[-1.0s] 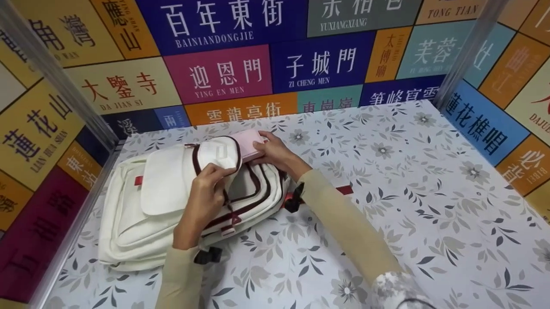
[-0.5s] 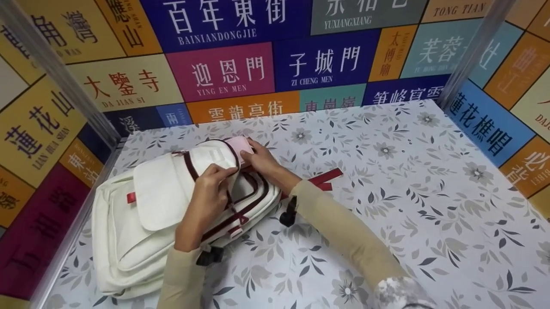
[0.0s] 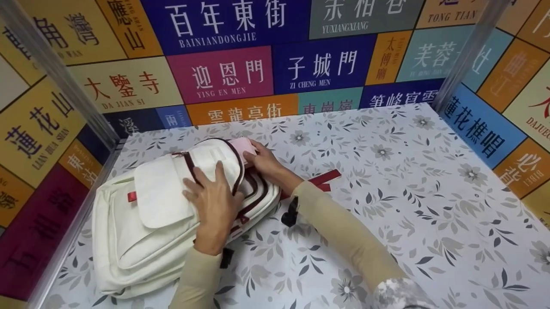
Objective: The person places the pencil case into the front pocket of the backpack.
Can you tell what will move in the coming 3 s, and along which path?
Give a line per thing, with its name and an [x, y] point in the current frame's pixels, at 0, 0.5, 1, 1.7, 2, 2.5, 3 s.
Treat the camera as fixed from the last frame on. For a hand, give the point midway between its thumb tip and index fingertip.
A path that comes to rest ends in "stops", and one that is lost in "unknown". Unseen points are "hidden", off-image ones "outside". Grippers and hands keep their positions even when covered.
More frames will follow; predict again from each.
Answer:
white backpack with maroon trim: [176, 215] [183, 198] [195, 186] stops
pink pencil case: [242, 149] [248, 148] [260, 149] [255, 154] hidden hidden hidden
right hand: [249, 142] [263, 140] [272, 139] [266, 148] [245, 154] [261, 163] [268, 172]

